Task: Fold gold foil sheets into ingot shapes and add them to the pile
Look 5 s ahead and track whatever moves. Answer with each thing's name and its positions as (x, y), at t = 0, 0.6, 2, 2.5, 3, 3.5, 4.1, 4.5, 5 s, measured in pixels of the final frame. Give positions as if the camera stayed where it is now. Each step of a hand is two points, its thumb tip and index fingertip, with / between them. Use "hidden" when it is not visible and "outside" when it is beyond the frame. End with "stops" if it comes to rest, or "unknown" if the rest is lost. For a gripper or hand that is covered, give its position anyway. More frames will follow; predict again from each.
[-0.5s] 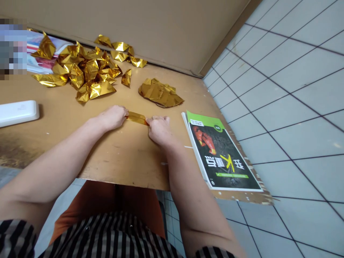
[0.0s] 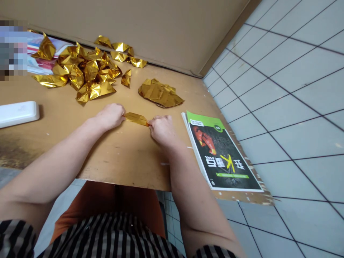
left hand: (124, 117)/(123, 118) (125, 116)/(126, 118) (120, 118)/(124, 121) (121, 118)/(123, 121) (122, 120)/(124, 120) (123, 120)/(124, 120) (125, 110)/(125, 112) (123, 112)/(125, 113) (135, 123)/(137, 123)
right hand: (152, 126)/(148, 130) (149, 125)/(142, 120) (150, 127)/(146, 129) (150, 126)/(147, 129) (151, 127)/(148, 130) (150, 125)/(148, 128) (155, 115)/(148, 116) (150, 120)/(145, 119) (151, 119)/(147, 120)

